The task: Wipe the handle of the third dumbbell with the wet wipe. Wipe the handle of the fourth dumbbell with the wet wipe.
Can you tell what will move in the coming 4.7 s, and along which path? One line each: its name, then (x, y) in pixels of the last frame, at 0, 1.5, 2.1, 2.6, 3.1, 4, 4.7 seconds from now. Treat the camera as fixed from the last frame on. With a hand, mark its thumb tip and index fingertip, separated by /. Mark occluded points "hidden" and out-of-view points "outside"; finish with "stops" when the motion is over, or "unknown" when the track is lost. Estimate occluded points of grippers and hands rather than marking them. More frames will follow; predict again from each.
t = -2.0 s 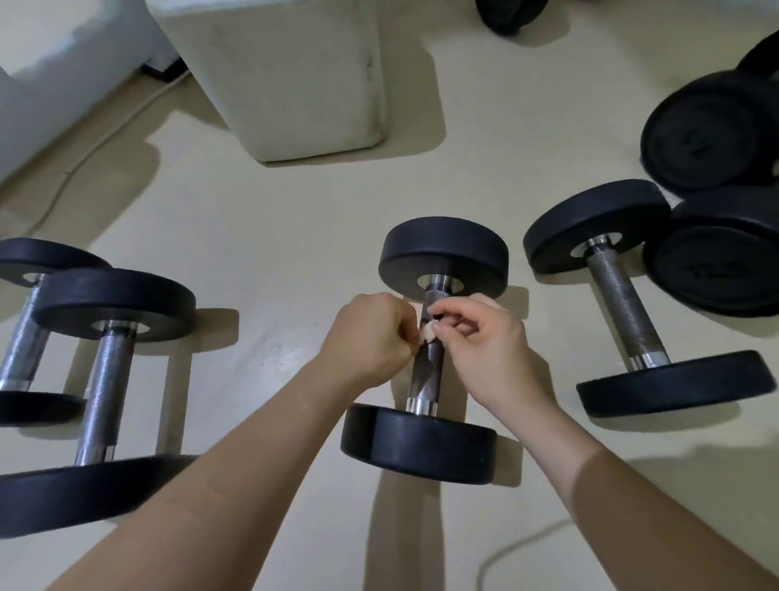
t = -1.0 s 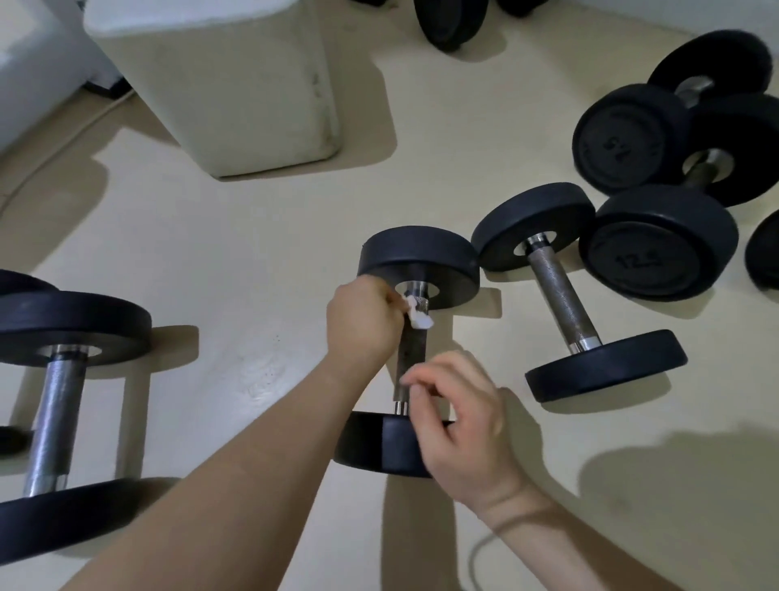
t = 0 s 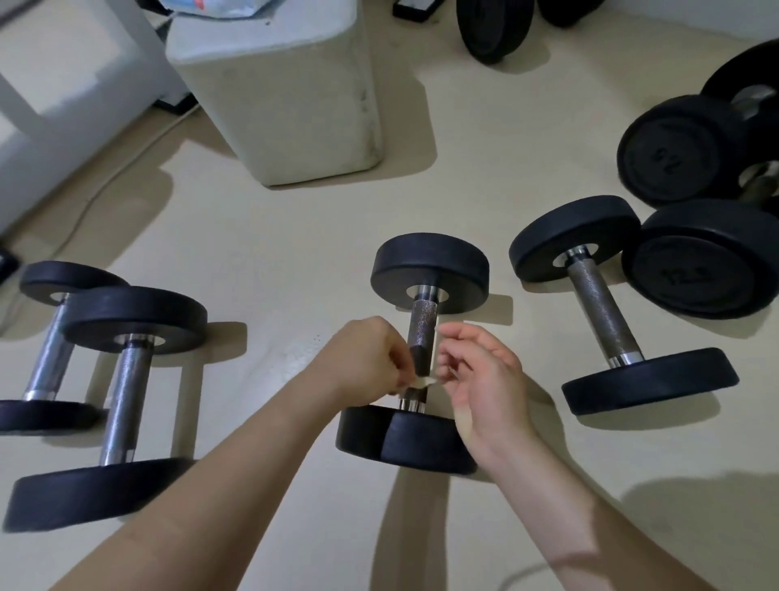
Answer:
white wet wipe: (421, 381) (376, 346) (350, 356) (336, 300) (315, 368) (247, 423) (1, 120)
black dumbbell with chrome handle: (420, 347) (381, 348) (362, 344) (346, 339) (335, 374) (263, 370) (250, 378)
left hand: (403, 373)/(407, 380) (348, 439)/(379, 400) (345, 435)/(352, 379) (330, 430)/(332, 387) (323, 479)/(323, 423) (216, 487)/(234, 426) outside
right hand: (437, 345)/(431, 331) (388, 352)/(382, 358) (364, 355)/(350, 361) (354, 304)/(342, 310) (327, 356)/(318, 364) (251, 410)/(240, 412) (122, 63)/(76, 14)

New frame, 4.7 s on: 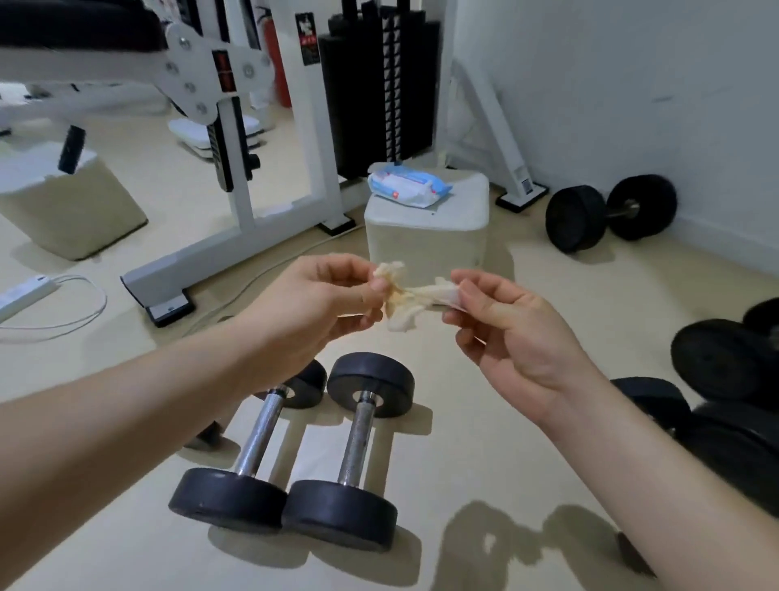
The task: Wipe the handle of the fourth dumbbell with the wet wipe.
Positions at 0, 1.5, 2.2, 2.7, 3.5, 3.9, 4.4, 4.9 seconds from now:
white wet wipe: (414, 297) (660, 330) outside (772, 518) (692, 561) (643, 476) (628, 478) (636, 493)
black dumbbell with thinner plates: (651, 420) (651, 420) (651, 420) (651, 420) (630, 495) (629, 513) (625, 512) (611, 514)
left hand: (387, 285)/(394, 288) (575, 313)/(577, 313) outside (759, 521)/(740, 493) (610, 571)/(617, 552) outside/(624, 573) (648, 532)/(640, 490) (624, 498)/(617, 500)
right hand: (458, 286)/(455, 272) (669, 283)/(679, 296) outside (778, 523)/outside (696, 553)/(711, 556) (674, 492)/(645, 475) (623, 488)/(623, 480) (637, 499)/(627, 489)

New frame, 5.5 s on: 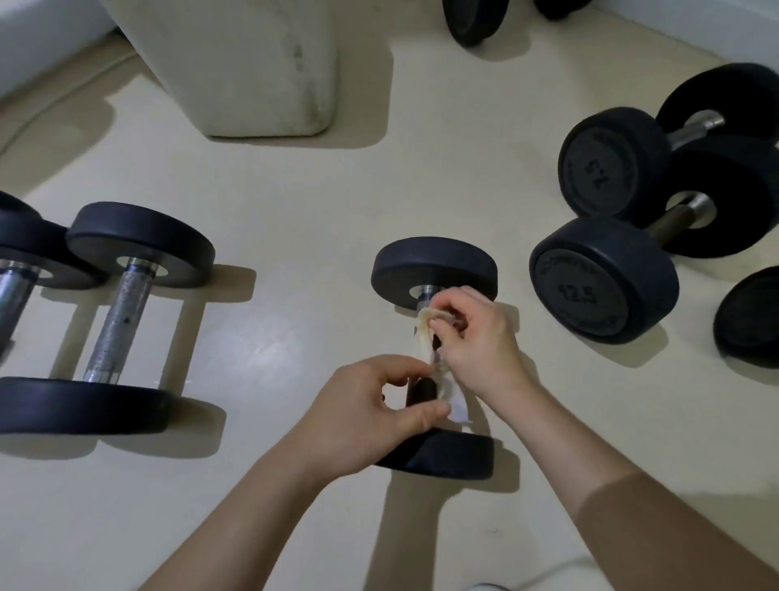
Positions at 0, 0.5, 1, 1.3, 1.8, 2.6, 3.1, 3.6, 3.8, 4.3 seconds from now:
white wet wipe: (438, 353) (432, 336) (421, 381) (421, 384) (417, 324) (411, 319) (429, 343) (416, 326) (411, 319) (390, 375)
black dumbbell with thinner plates: (425, 359) (420, 358) (423, 356) (422, 358) (416, 362) (408, 358) (435, 362) (430, 363) (415, 360) (395, 357)
left hand: (444, 395)/(440, 371) (444, 425)/(437, 397) (439, 426)/(432, 422) (441, 421)/(429, 425) (409, 406)/(405, 419) (416, 452)/(406, 416) (492, 472)/(478, 431) (468, 460)/(468, 424) (420, 443)/(433, 425) (421, 498)/(444, 443)
right hand: (438, 320)/(428, 317) (436, 317)/(428, 312) (426, 370)/(412, 366) (427, 376)/(412, 371) (431, 321)/(419, 311) (423, 325)/(410, 319) (427, 344)/(429, 351) (429, 361)/(420, 365) (419, 320)/(411, 317) (394, 378)/(380, 378)

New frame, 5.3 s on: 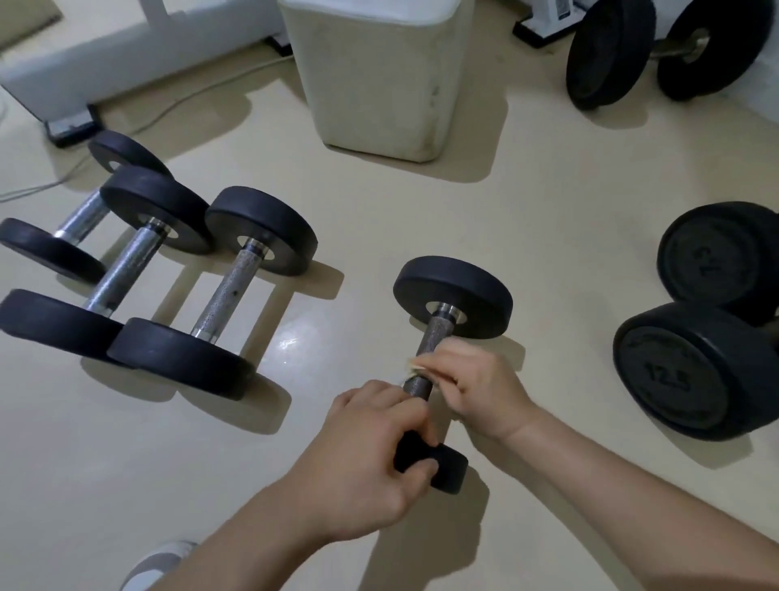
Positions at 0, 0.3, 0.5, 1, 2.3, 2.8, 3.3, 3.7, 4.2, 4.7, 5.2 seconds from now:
white wet wipe: (417, 368) (415, 347) (413, 333) (389, 317) (361, 333) (340, 335) (354, 300) (350, 307) (323, 346) (355, 295) (334, 310)
black dumbbell with thinner plates: (426, 369) (421, 365) (401, 359) (380, 353) (342, 336) (329, 330) (334, 333) (319, 326) (329, 329) (329, 328) (322, 327)
left hand: (432, 465)/(435, 443) (412, 451)/(433, 424) (366, 476)/(376, 451) (309, 426)/(356, 392) (262, 415)/(263, 387) (272, 411)/(303, 360) (276, 414)/(293, 378) (259, 423)/(289, 371) (269, 429)/(303, 368) (248, 424)/(277, 379) (232, 390)/(275, 368)
right hand: (426, 360)/(412, 358) (416, 358)/(402, 357) (416, 316)/(404, 317) (396, 315)/(391, 311) (364, 321)/(356, 318) (349, 335)/(339, 329) (363, 304)/(354, 299) (360, 311)/(346, 303) (336, 341)/(323, 335) (368, 299)/(359, 291) (347, 306)/(336, 299)

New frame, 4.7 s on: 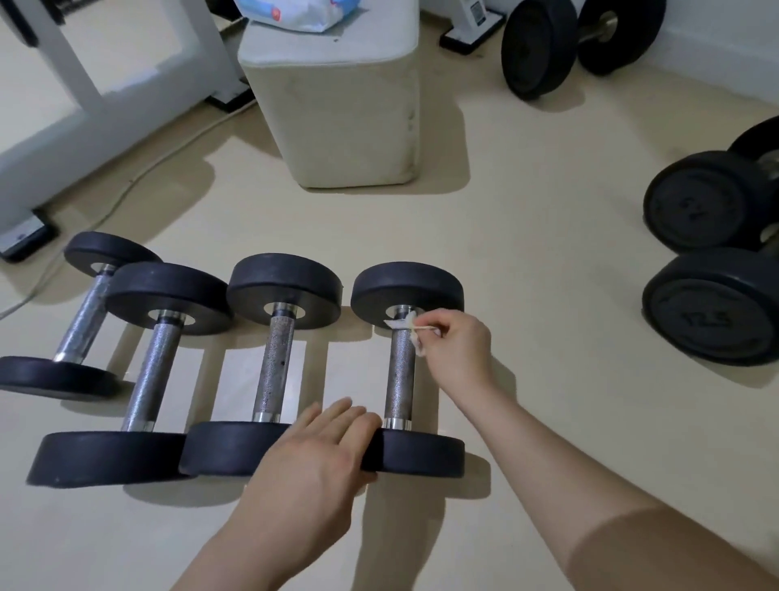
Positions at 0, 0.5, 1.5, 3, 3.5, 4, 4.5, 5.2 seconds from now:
white wet wipe: (409, 329) (394, 350) (398, 323) (418, 329) (394, 366) (396, 332) (415, 321) (431, 396)
black dumbbell with thinner plates: (400, 369) (398, 370) (400, 376) (393, 368) (393, 368) (400, 367) (430, 367) (425, 370)
left hand: (359, 493)/(373, 438) (339, 465)/(366, 427) (417, 287)/(404, 260) (362, 390)/(379, 381) (397, 355)/(387, 353) (402, 334)/(387, 337) (426, 327)/(413, 336) (428, 402)/(418, 402)
right hand: (423, 329)/(412, 324) (405, 342)/(391, 338) (421, 335)/(408, 332) (416, 334)/(412, 328) (405, 358)/(397, 341) (402, 409)/(396, 385) (448, 415)/(433, 392) (456, 422)/(439, 390)

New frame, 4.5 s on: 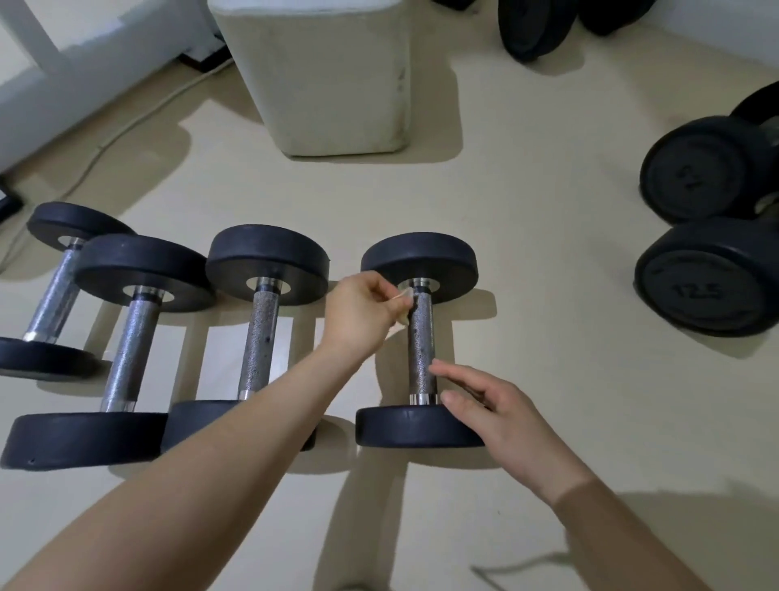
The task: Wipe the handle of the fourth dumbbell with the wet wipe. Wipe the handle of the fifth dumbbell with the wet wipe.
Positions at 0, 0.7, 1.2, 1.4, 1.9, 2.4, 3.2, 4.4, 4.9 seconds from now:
white wet wipe: (405, 295) (422, 371) (469, 242) (470, 201) (709, 67) outside outside outside outside
left hand: (417, 301)/(404, 311) (419, 378)/(409, 378) (444, 211)/(447, 230) (440, 165)/(455, 178) (549, 19)/(567, 25) outside outside outside outside
right hand: (439, 390)/(424, 367) (447, 397)/(430, 365) (475, 245)/(471, 235) (489, 217)/(486, 200) (764, 102)/outside unknown

